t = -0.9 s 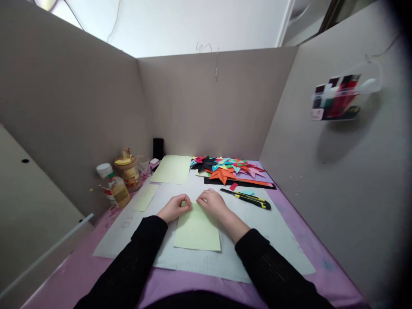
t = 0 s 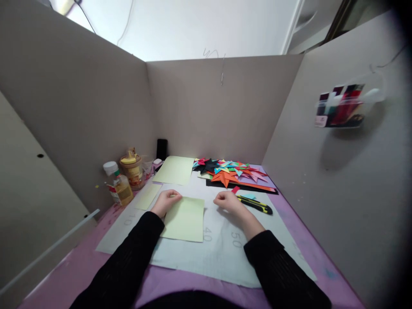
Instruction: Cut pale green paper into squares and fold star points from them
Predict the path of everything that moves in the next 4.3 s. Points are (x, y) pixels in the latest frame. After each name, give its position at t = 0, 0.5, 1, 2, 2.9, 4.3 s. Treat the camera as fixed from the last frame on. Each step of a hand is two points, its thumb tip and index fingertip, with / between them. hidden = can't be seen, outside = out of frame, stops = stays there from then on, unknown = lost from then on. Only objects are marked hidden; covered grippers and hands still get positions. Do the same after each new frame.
pale green paper sheet: (184, 218) (194, 225) (193, 226) (195, 212) (196, 197) (195, 185)
left hand: (185, 197)/(182, 198) (189, 199)/(187, 202) (193, 201)/(191, 204) (181, 190)/(179, 191) (187, 201)/(187, 201) (192, 194)/(188, 193)
right hand: (213, 200)/(214, 204) (202, 204)/(200, 207) (200, 204)/(198, 206) (206, 199)/(207, 200) (206, 200)/(207, 199) (213, 187)/(216, 192)

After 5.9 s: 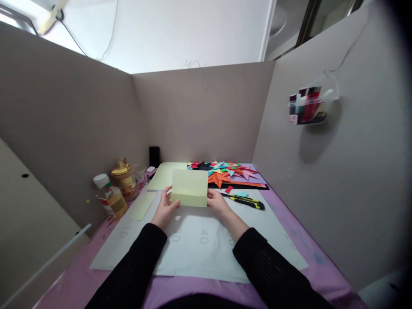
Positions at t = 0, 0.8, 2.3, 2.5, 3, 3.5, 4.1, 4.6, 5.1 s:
pale green paper sheet: (189, 199) (211, 190) (186, 199) (191, 198) (186, 192) (187, 192) (187, 187) (184, 192) (191, 201)
stack of pale green paper squares: (190, 183) (213, 176) (145, 200) (149, 204) stops
left hand: (180, 201)/(175, 189) (204, 177)/(204, 179) (137, 199)/(134, 191) (170, 206)/(167, 198) (181, 203)/(182, 204) (182, 202)/(174, 195) (189, 205)/(186, 202) (187, 209)/(185, 206) (185, 210)/(185, 209)
right hand: (201, 200)/(202, 195) (210, 192)/(212, 188) (200, 203)/(199, 192) (206, 200)/(206, 191) (201, 197)/(204, 190) (201, 195)/(202, 193) (188, 204)/(190, 207) (208, 191)/(210, 193) (202, 199)/(206, 191)

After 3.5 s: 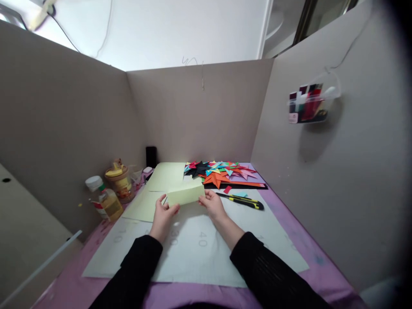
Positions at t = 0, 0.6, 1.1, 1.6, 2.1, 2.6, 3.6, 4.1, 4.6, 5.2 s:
yellow and black utility knife: (244, 202) (244, 202) (244, 202) (244, 202) (244, 202) (244, 202) (244, 202) (244, 202) (240, 201) (222, 201)
pale green paper sheet: (185, 193) (185, 188) (182, 193) (189, 202) (189, 209) (189, 211) (189, 215) (189, 215) (189, 215) (189, 202)
left hand: (179, 204)/(171, 197) (187, 207)/(183, 204) (185, 211)/(183, 208) (183, 212)/(182, 211) (193, 234)/(195, 217) (200, 250)/(197, 224) unknown
right hand: (199, 197)/(200, 194) (186, 206)/(188, 209) (207, 192)/(208, 194) (201, 201)/(204, 192) (207, 207)/(203, 200) (200, 245)/(193, 225) (231, 201)/(230, 197) (231, 202)/(229, 196) (236, 202)/(234, 196) (219, 204)/(215, 198)

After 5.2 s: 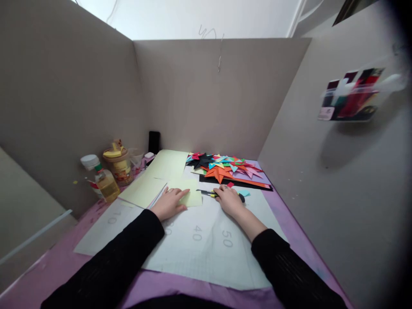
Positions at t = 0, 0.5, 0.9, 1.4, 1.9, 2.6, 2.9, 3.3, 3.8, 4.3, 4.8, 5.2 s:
yellow and black utility knife: (222, 196) (226, 205) (224, 204) (223, 206) (221, 208) (221, 210) (223, 206) (221, 205) (221, 205) (218, 205) (214, 210) (208, 213)
pale green paper sheet: (187, 192) (187, 193) (186, 192) (186, 193) (186, 193) (186, 192) (183, 198) stops
right hand: (218, 198)/(214, 191) (221, 206)/(215, 199) (219, 207)/(214, 200) (217, 209)/(213, 203) (216, 210)/(213, 206) (215, 211)/(212, 207) (216, 208)/(212, 202) (216, 207)/(210, 200) (215, 206)/(210, 200) (214, 207)/(209, 202) (211, 211)/(205, 206) (206, 215)/(201, 210)

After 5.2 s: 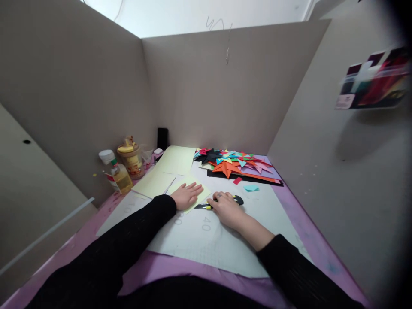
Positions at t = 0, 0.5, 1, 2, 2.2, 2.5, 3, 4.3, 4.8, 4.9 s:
yellow and black utility knife: (218, 204) (210, 210) (247, 189) (256, 195) stops
pale green paper sheet: (192, 192) (192, 191) (193, 191) (183, 199) (183, 199) (183, 199) (183, 199) (191, 174) (197, 179) (197, 179)
stack of pale green paper squares: (154, 185) (154, 185) (154, 185) (154, 185) (154, 181) (149, 182) (190, 170) (200, 173) (197, 178) (198, 178)
narrow pale green paper strip: hidden hidden hidden (148, 185) (154, 195) (154, 197) (148, 181) (147, 184) stops
right hand: (215, 208)/(210, 203) (209, 214)/(203, 209) (241, 190)/(238, 184) (191, 189)/(185, 183) (175, 180)/(172, 176) (167, 177)/(168, 176) (206, 165)/(211, 167) (213, 175)/(211, 171) (211, 177)/(209, 171) (209, 179)/(208, 173)

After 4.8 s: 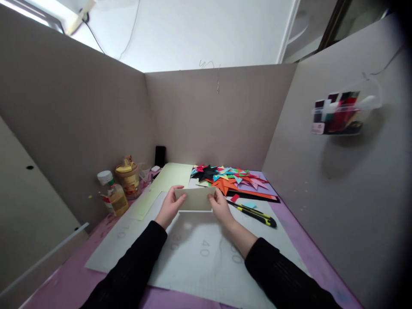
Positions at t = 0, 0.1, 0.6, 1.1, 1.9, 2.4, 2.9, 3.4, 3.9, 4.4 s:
pale green paper sheet: (195, 199) (196, 199) (200, 195) (196, 197) (191, 202) (184, 204) (185, 204) (186, 207) (172, 199) (169, 195)
left hand: (186, 197)/(184, 191) (188, 201)/(187, 195) (189, 206)/(191, 203) (187, 203)/(189, 196) (189, 206)/(186, 193) (195, 211)/(196, 203) (193, 209)/(193, 209) (188, 206)/(185, 210) (164, 201)/(161, 197) (161, 200)/(160, 197)
right hand: (209, 196)/(207, 191) (207, 198)/(206, 192) (210, 199)/(208, 194) (207, 201)/(204, 197) (203, 210)/(203, 193) (194, 219)/(197, 198) (198, 214)/(200, 196) (206, 208)/(205, 200) (213, 204)/(211, 198) unknown

